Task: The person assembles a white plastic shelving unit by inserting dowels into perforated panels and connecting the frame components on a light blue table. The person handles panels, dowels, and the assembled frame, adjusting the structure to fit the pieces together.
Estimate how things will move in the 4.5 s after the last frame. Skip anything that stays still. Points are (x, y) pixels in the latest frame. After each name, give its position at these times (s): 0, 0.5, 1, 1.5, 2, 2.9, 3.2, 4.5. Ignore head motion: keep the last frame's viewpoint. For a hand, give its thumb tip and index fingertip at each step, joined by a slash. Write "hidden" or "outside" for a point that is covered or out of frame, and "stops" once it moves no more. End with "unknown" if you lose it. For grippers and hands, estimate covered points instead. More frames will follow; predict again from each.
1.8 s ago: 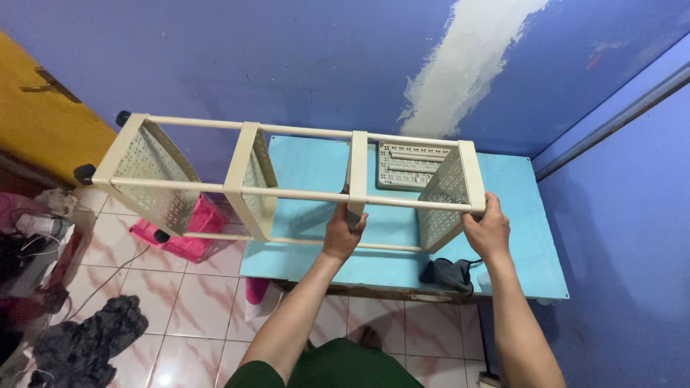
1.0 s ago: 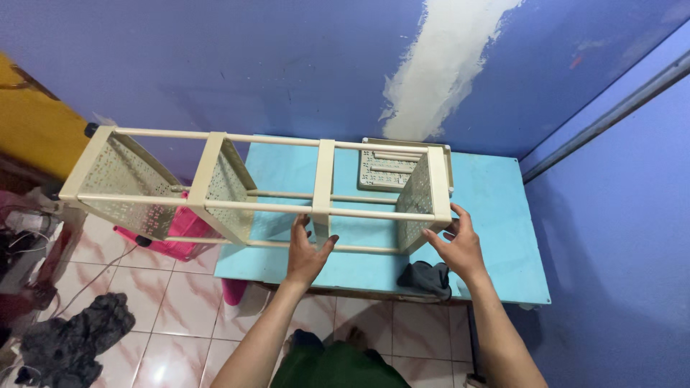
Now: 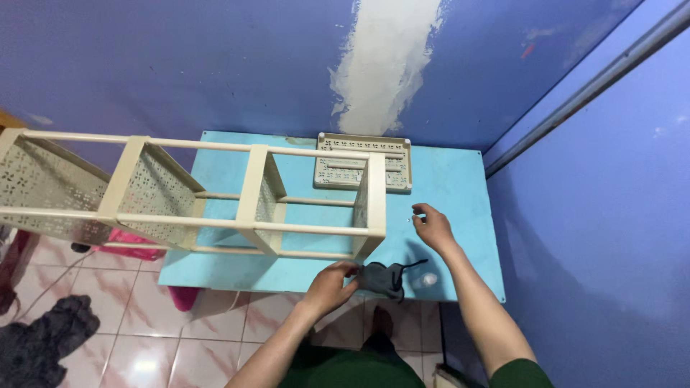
white perforated shelf tray: (363, 164) (363, 164) (374, 168) (418, 186) (442, 211) (434, 225) (434, 225) (440, 224)
white plastic dowel: (350, 178) (350, 178) (350, 178) (350, 178) (350, 178) (424, 245) (426, 246) (436, 226)
left hand: (360, 280)/(359, 268) (409, 266)/(400, 253) (411, 250)/(402, 238) (401, 231)/(387, 217) (394, 218)/(378, 211) (406, 241)/(410, 232) (405, 241)/(405, 234) (414, 248)/(414, 241)
right hand: (414, 218)/(414, 207) (419, 206)/(412, 192) (413, 198)/(411, 190) (456, 217)/(458, 212) (481, 245)/(482, 239) (464, 254)/(466, 253) (466, 251)/(466, 247) (432, 244)/(435, 242)

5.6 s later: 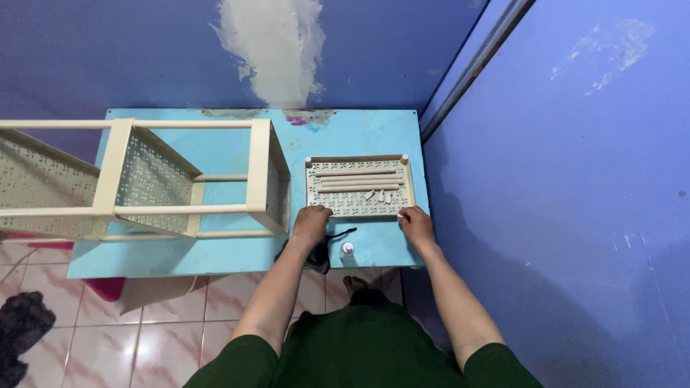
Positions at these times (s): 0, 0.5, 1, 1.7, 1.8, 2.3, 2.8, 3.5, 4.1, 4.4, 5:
small white plastic hook: (388, 197) (388, 197) (388, 197) (388, 197) (388, 197) (387, 196) (396, 205) (379, 282) (386, 218) stops
left hand: (322, 220)/(330, 216) (320, 221)/(328, 218) (319, 221)/(327, 219) (320, 220)/(328, 218) (320, 220)/(328, 218) (321, 222)/(328, 219) (335, 224)/(337, 210) (381, 287)/(382, 278) (343, 214)/(348, 214) (330, 220)/(337, 220) (330, 220)/(335, 219)
right hand: (399, 215)/(400, 209) (402, 219)/(401, 214) (400, 217)/(400, 213) (401, 216)/(400, 209) (401, 206)/(399, 200) (388, 200)/(387, 199) (398, 205)/(397, 200) (386, 285)/(382, 277) (388, 217)/(385, 215) stops

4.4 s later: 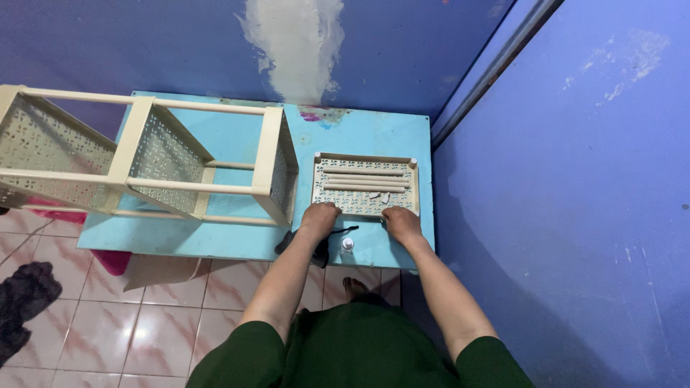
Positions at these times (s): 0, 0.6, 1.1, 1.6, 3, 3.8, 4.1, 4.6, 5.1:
small white plastic hook: (385, 197) (385, 197) (385, 197) (385, 197) (385, 197) (385, 196) (352, 196) (356, 225) (363, 218)
left hand: (331, 215)/(337, 216) (330, 215)/(336, 215) (316, 228)/(320, 211) (316, 216)/(324, 209) (318, 216)/(321, 216) (326, 215)/(335, 201) (345, 204)/(346, 193) (351, 230)/(357, 220) (321, 223)/(328, 219)
right hand: (386, 217)/(383, 215) (382, 218)/(381, 216) (409, 245)/(409, 237) (390, 222)/(385, 214) (379, 219)/(377, 217) (390, 197)/(389, 195) (353, 202)/(356, 185) (361, 227)/(359, 217) (365, 220)/(364, 216)

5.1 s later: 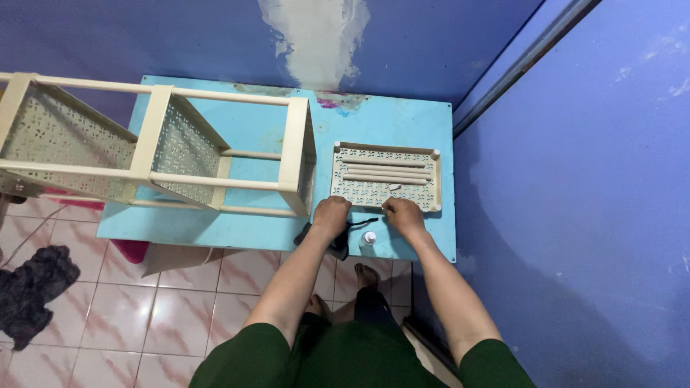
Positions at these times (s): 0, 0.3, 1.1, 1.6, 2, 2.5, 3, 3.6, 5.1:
small white plastic hook: (395, 188) (395, 188) (395, 188) (395, 188) (395, 188) (395, 188) (396, 185) (373, 187) (351, 202)
left hand: (341, 213)/(348, 209) (340, 210)/(347, 209) (342, 210)/(351, 205) (321, 240)/(332, 215) (339, 237)/(333, 212) (345, 215)/(344, 193) (338, 205)/(341, 191) (339, 205)/(341, 199) (333, 205)/(338, 194)
right hand: (386, 210)/(385, 206) (386, 209)/(386, 206) (387, 210)/(386, 203) (432, 244)/(433, 230) (398, 241)/(408, 217) (402, 207)/(401, 199) (400, 194)/(398, 189) (373, 192)/(372, 181) (352, 206)/(352, 197)

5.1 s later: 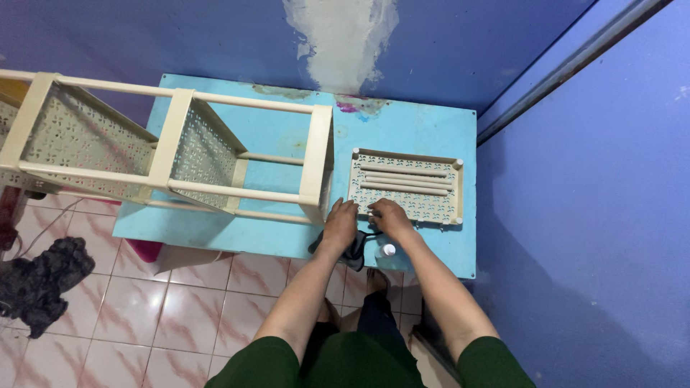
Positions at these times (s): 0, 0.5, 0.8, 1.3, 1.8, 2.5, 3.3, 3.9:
white plastic dowel: (404, 189) (404, 189) (404, 189) (404, 189) (404, 189) (403, 192) (420, 228) (415, 171)
left hand: (352, 216)/(357, 204) (365, 219)/(376, 212) (363, 220)/(375, 213) (362, 219)/(374, 213) (356, 222)/(371, 207) (362, 195)/(361, 183) (359, 227)/(360, 213) (332, 168)/(331, 160)
right hand: (371, 217)/(371, 207) (403, 224)/(404, 215) (401, 223)/(400, 216) (414, 223)/(412, 207) (455, 222)/(453, 213) (436, 200)/(441, 187) (472, 240)/(473, 228) (440, 185)/(437, 173)

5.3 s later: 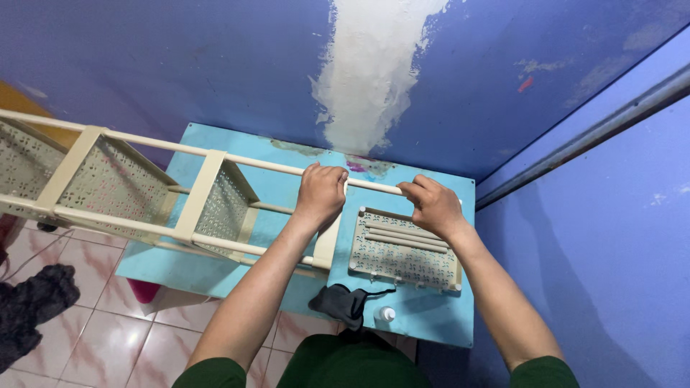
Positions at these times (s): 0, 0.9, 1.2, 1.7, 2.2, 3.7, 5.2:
white plastic shelving frame: (156, 197) (170, 195) (178, 193) (148, 180) (137, 178) (146, 188) (146, 188)
white perforated shelf tray: (406, 250) (406, 250) (406, 250) (406, 250) (406, 250) (406, 250) (433, 248)
white plastic dowel: (404, 192) (379, 175) stops
left hand: (344, 175)/(345, 178) (86, 169)/(46, 149) (92, 174)/(82, 167) (63, 157)/(55, 150) (70, 161)/(50, 151) (377, 276)/(368, 245) (380, 240)/(380, 237)
right hand: (411, 195)/(400, 189) (339, 237)/(346, 218) (342, 234)/(344, 232) (308, 220)/(313, 219) (305, 219)/(314, 211) (459, 279)/(451, 253) (486, 273)/(486, 266)

